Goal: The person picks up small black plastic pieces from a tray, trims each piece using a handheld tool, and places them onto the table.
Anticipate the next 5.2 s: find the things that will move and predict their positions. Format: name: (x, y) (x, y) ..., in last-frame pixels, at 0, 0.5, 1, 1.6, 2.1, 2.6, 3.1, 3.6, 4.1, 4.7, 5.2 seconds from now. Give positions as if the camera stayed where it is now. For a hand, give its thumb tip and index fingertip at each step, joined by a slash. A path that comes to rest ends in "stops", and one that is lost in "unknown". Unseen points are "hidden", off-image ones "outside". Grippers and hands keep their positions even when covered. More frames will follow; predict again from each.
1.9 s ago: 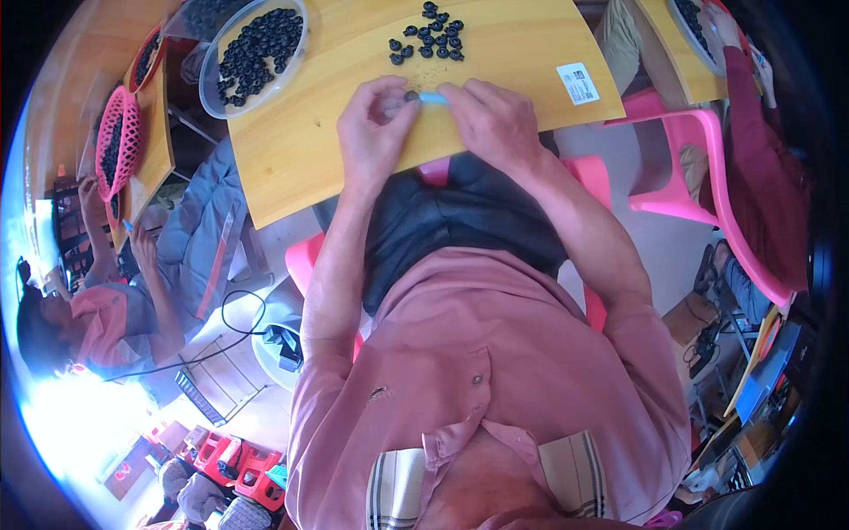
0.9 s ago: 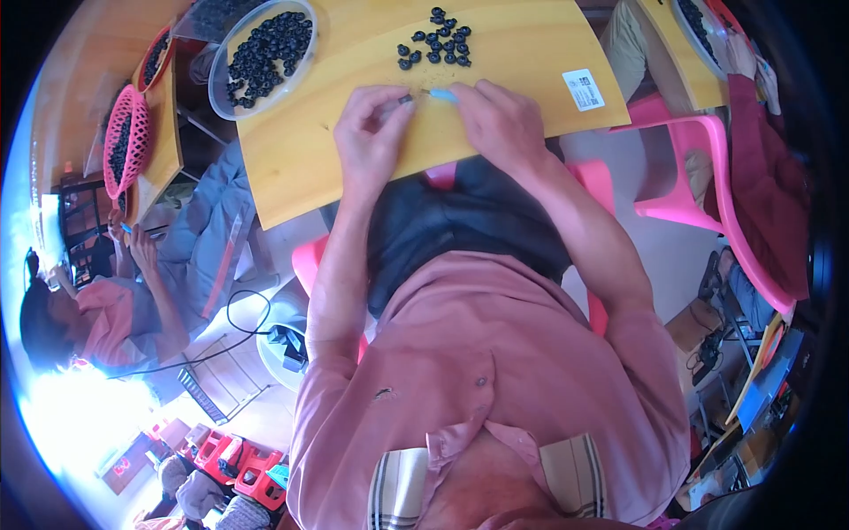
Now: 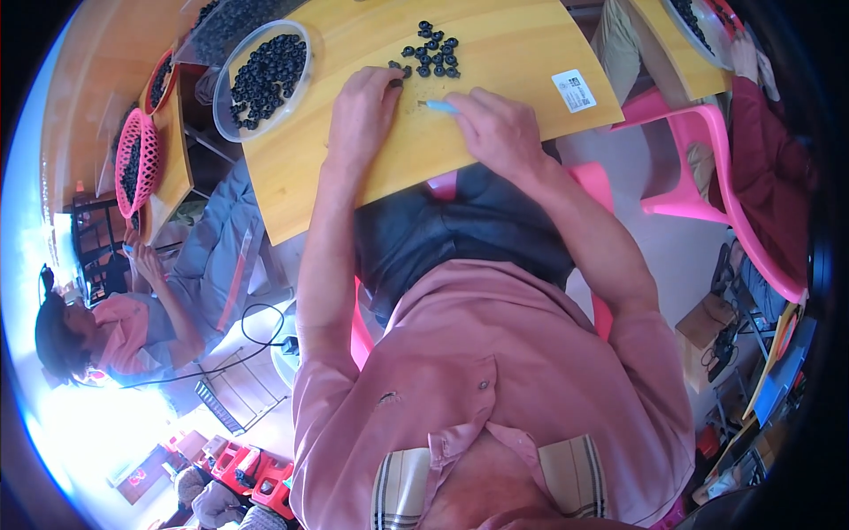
small black plastic piece: (397, 82) (391, 107) (410, 110) (415, 113) (413, 113) (250, 102) hidden hidden hidden hidden hidden
small black plastic piece: (394, 65) (394, 65) (394, 65) (394, 65) (394, 65) (394, 65) (395, 68) (385, 73) (406, 108) (416, 113) (416, 114)
left hand: (397, 89)/(399, 74) (400, 112)/(392, 97) (415, 116)/(401, 100) (419, 119)/(406, 101) (417, 121)/(402, 99) (269, 87)/(257, 76) (391, 76)/(397, 60) (392, 77)/(389, 65) (409, 114)/(402, 102) (423, 119)/(410, 99) (423, 121)/(411, 97)

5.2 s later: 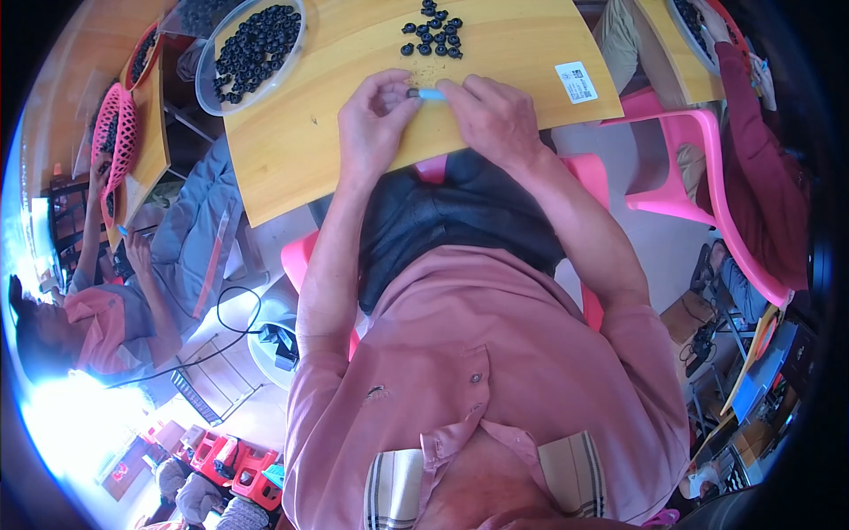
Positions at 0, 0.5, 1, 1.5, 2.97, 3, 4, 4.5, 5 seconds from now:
light blue trimming tool: (431, 94) (434, 80) (447, 84) (448, 80) (432, 96) (432, 96) (444, 88) (444, 88) (439, 94)
small black plastic piece: (407, 49) (407, 49) (407, 49) (408, 48) (413, 96) (413, 96) (393, 90) (403, 96) (407, 95)
left hand: (418, 101)/(407, 75) (409, 99)/(395, 75) (252, 54)/(242, 36) (411, 57)/(394, 46) (418, 103)/(408, 82) (418, 103)/(408, 82) (403, 99)/(393, 83) (413, 103)/(401, 89) (416, 100)/(404, 81)
right hand: (458, 99)/(446, 88) (461, 90)/(450, 78) (468, 89)/(460, 80) (467, 89)/(461, 76) (457, 99)/(449, 92) (456, 99)/(450, 92) (464, 93)/(456, 83) (463, 95)/(454, 81) (458, 99)/(448, 86)

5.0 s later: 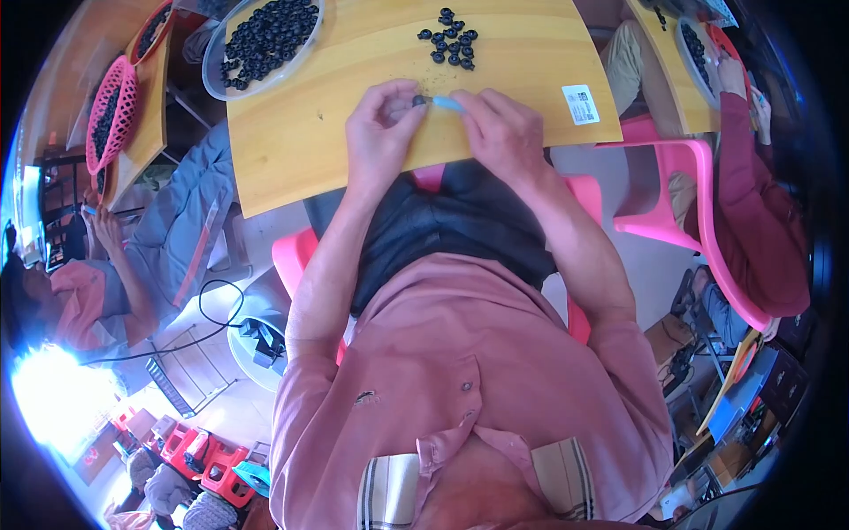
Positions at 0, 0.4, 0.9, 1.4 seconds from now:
left hand: (423, 106)/(414, 87) (426, 109)/(415, 85) (419, 109)/(404, 82) (268, 35)/(254, 20)

